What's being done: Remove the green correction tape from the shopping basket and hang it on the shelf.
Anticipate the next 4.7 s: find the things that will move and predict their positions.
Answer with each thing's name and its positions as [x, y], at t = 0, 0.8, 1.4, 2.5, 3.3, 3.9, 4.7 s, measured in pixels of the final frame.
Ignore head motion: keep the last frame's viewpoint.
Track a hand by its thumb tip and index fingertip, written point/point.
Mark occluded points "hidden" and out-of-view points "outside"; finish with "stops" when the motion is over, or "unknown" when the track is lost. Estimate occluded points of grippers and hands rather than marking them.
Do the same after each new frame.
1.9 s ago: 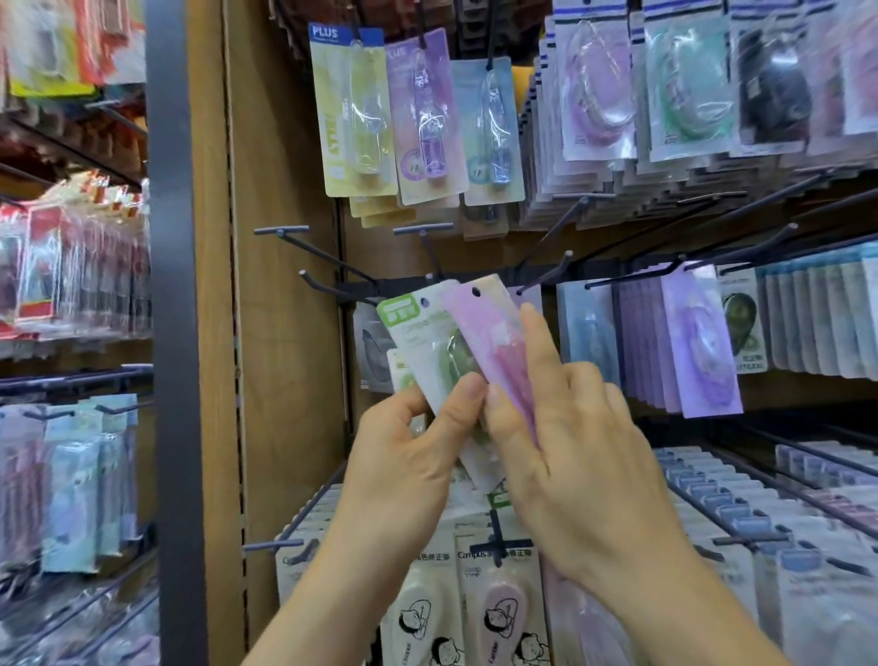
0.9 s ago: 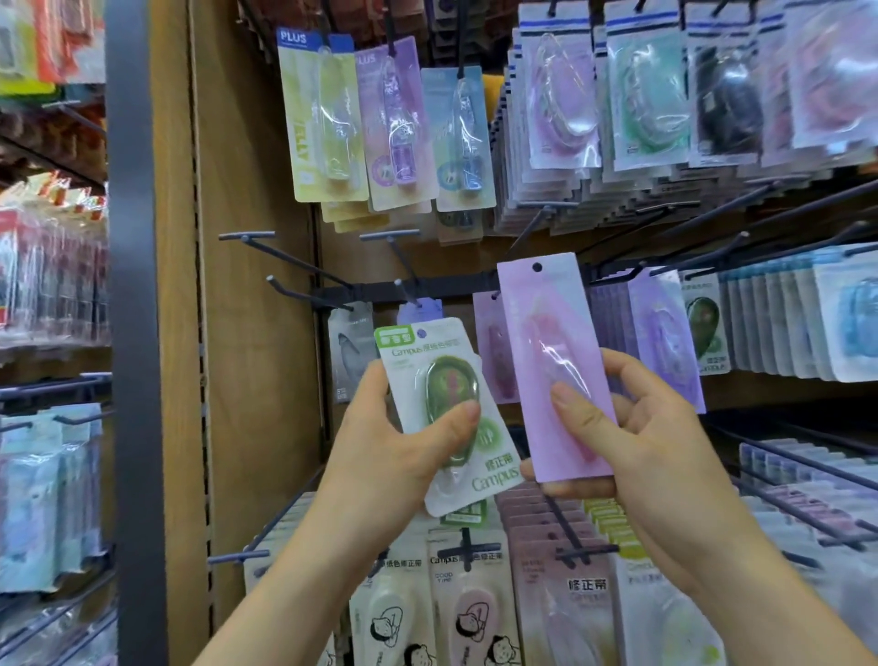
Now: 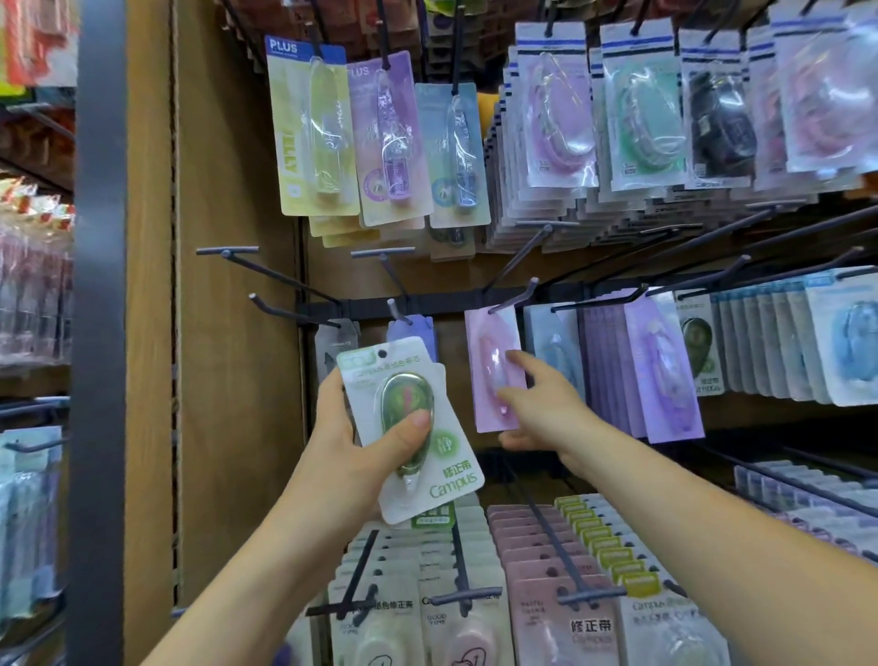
green Campus correction tape: [409, 428] [447, 442] [486, 441] outside outside outside [810, 340]
green Campus correction tape: [436, 514] [481, 533] [552, 561] outside outside outside outside
left hand: [424, 410]/[390, 353] [454, 423]/[448, 395] [434, 386]/[445, 384] outside [844, 248]/[842, 250] [874, 247]/[842, 240] [830, 350]/[783, 288]
right hand: [498, 381]/[504, 345] [465, 440]/[461, 383] [536, 475]/[529, 492] outside outside outside outside

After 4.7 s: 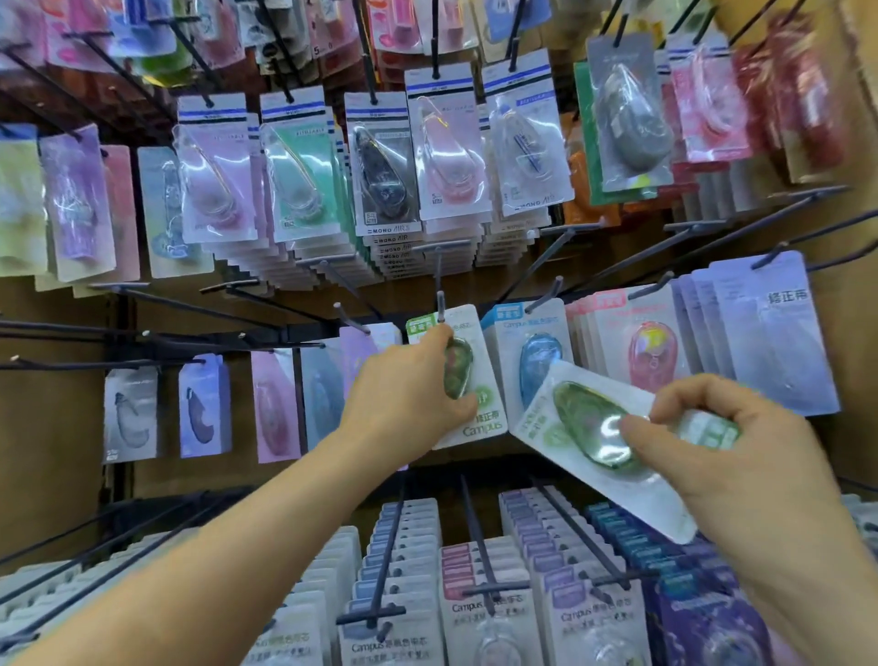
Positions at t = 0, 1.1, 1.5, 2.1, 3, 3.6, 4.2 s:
green Campus correction tape: [460, 375] [459, 370] [441, 334] [441, 334] hidden hidden hidden
green Campus correction tape: [617, 439] [588, 468] [549, 467] [472, 385] [456, 374] [464, 374] [453, 375]
left hand: [481, 384]/[454, 325] [498, 343]/[479, 379] [526, 368]/[532, 392] [462, 299]/[465, 311] [444, 284]/[450, 303] [438, 356]/[433, 322] [470, 385]/[437, 350]
right hand: [604, 426]/[645, 426] [584, 411]/[628, 331] [554, 393]/[546, 382] [509, 423]/[497, 435] [484, 397]/[477, 429] [504, 395]/[486, 376] [512, 438]/[488, 398]

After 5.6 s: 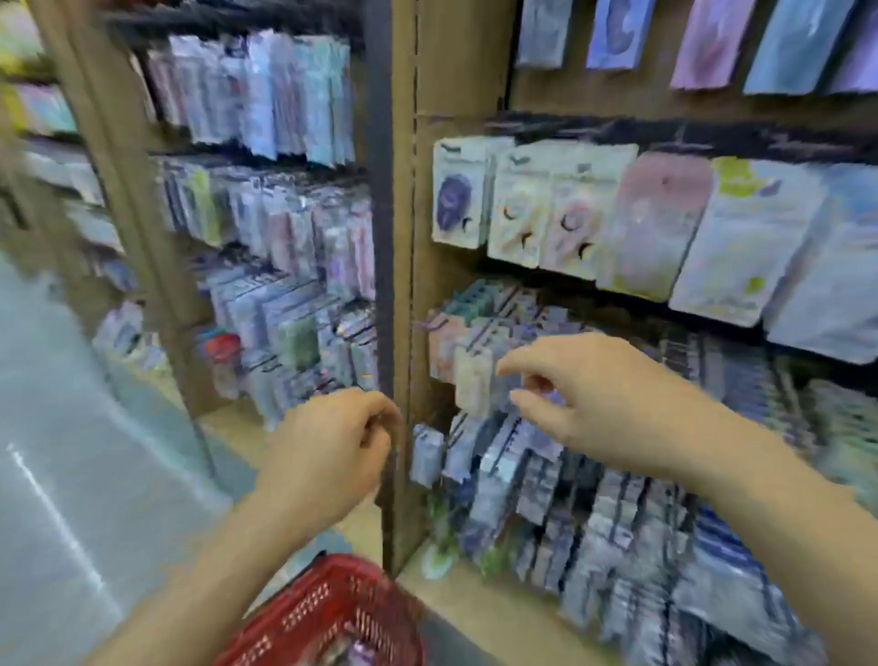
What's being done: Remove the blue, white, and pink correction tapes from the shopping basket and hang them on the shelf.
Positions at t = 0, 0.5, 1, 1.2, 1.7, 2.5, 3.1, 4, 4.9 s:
periwinkle blue boxed correction tape: hidden outside outside outside outside outside outside [272, 640] [228, 509]
light blue carded correction tape: hidden outside outside outside outside outside outside [286, 643] [285, 497]
white and lavender carded correction tape: hidden outside outside outside outside outside outside [306, 599] [321, 486]
pink boxed correction tape: hidden outside outside outside outside outside [316, 659] [317, 609] [322, 494]
left hand: [378, 432]/[395, 428] outside outside outside outside outside outside [269, 599]/[278, 603] [208, 523]/[201, 483]
right hand: [502, 384]/[488, 368] [338, 625]/[334, 623] [341, 664]/[345, 658] outside outside outside [295, 665]/[294, 653] [293, 602]/[295, 585] [288, 480]/[348, 418]

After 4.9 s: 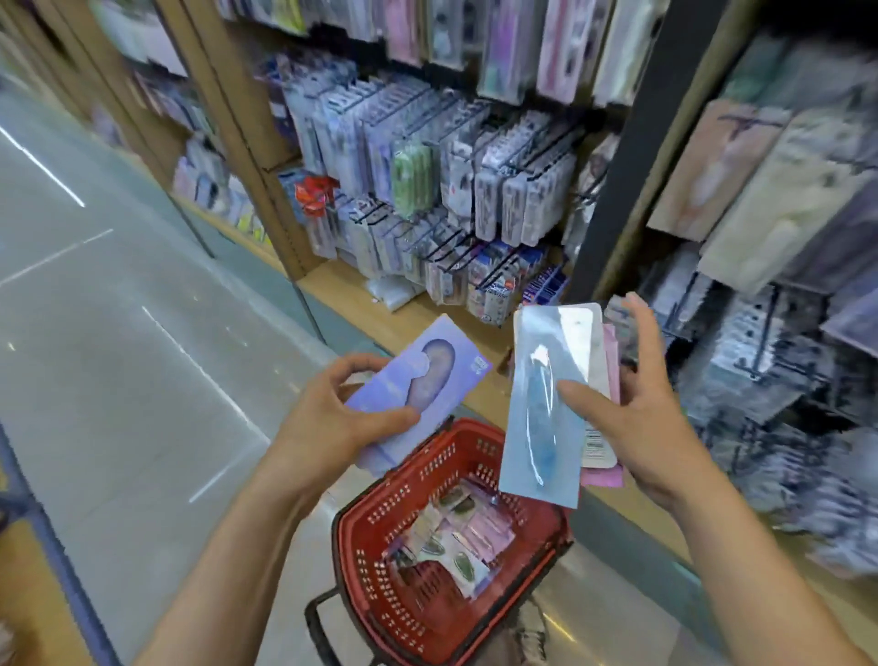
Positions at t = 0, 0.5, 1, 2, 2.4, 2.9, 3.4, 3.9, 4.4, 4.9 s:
periwinkle blue boxed correction tape: [416, 391] [687, 198] hidden hidden hidden hidden hidden hidden hidden hidden
light blue carded correction tape: [549, 405] outside hidden hidden hidden hidden hidden hidden hidden hidden
white and lavender carded correction tape: [598, 391] outside hidden hidden hidden hidden hidden hidden hidden hidden
pink boxed correction tape: [609, 405] outside hidden hidden hidden hidden hidden hidden hidden hidden
left hand: [426, 425]/[401, 370] [698, 179]/outside unknown

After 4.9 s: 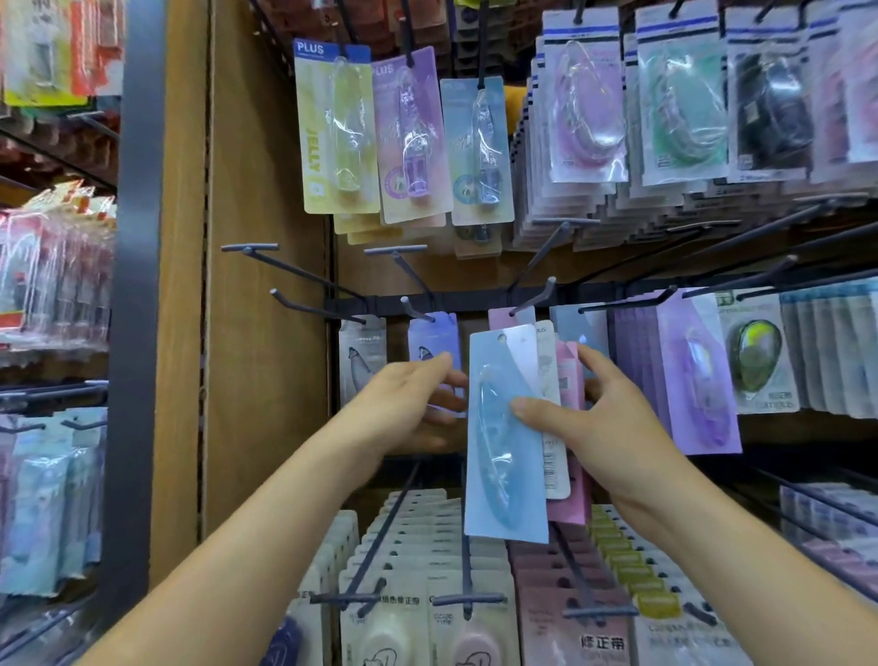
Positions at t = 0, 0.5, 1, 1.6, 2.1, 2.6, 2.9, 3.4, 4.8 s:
light blue carded correction tape: [505, 433] [505, 433] [522, 422] [643, 408] [667, 406] [615, 384] [599, 372] [598, 353] [598, 353]
white and lavender carded correction tape: [551, 401] [548, 404] [612, 434] [772, 430] [809, 428] [776, 416] [777, 412] [790, 405] [827, 439]
pink boxed correction tape: [572, 419] [589, 443] [678, 484] outside outside [874, 462] [867, 450] outside outside
left hand: [459, 364]/[473, 387] [502, 411]/[511, 410] [518, 403]/[531, 387] [670, 394]/[651, 316] [716, 437]/[646, 306] [634, 398]/[594, 327] [616, 389]/[575, 339] [767, 362]/[744, 378] [865, 437]/[750, 366]
right hand: [508, 399]/[552, 339] [520, 422]/[580, 314] [592, 450]/[653, 336] [765, 442]/outside [798, 435]/outside [775, 423]/[827, 338] [781, 422]/[816, 344] [793, 418]/[818, 333] [864, 402]/outside

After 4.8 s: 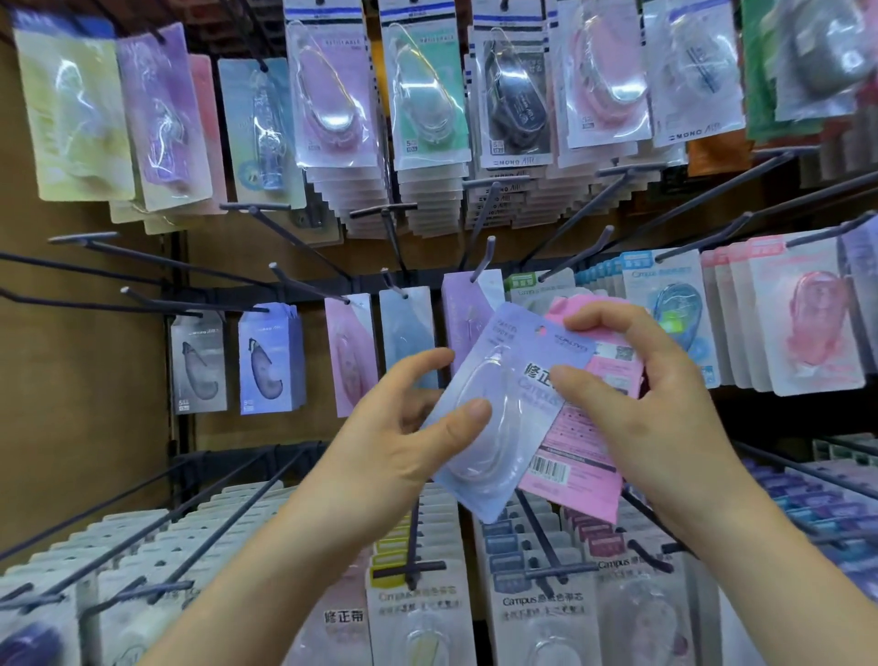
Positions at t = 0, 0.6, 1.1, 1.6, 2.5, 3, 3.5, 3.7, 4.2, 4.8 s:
white and lavender carded correction tape: [502, 409] [415, 419] [380, 388] [248, 548] outside outside outside outside outside outside
pink boxed correction tape: [586, 409] [585, 414] [481, 419] [294, 389] outside outside outside outside outside outside
left hand: [498, 405]/[466, 344] [437, 394]/[463, 381] [489, 462]/[442, 417] [270, 411]/[319, 404] outside outside outside outside outside outside
right hand: [547, 373]/[561, 334] [566, 391]/[595, 301] [464, 394]/[478, 355] [354, 401]/[313, 381] [6, 422]/[46, 392] outside [95, 380]/[125, 387] [149, 372]/[172, 390] [133, 378]/[181, 396] outside

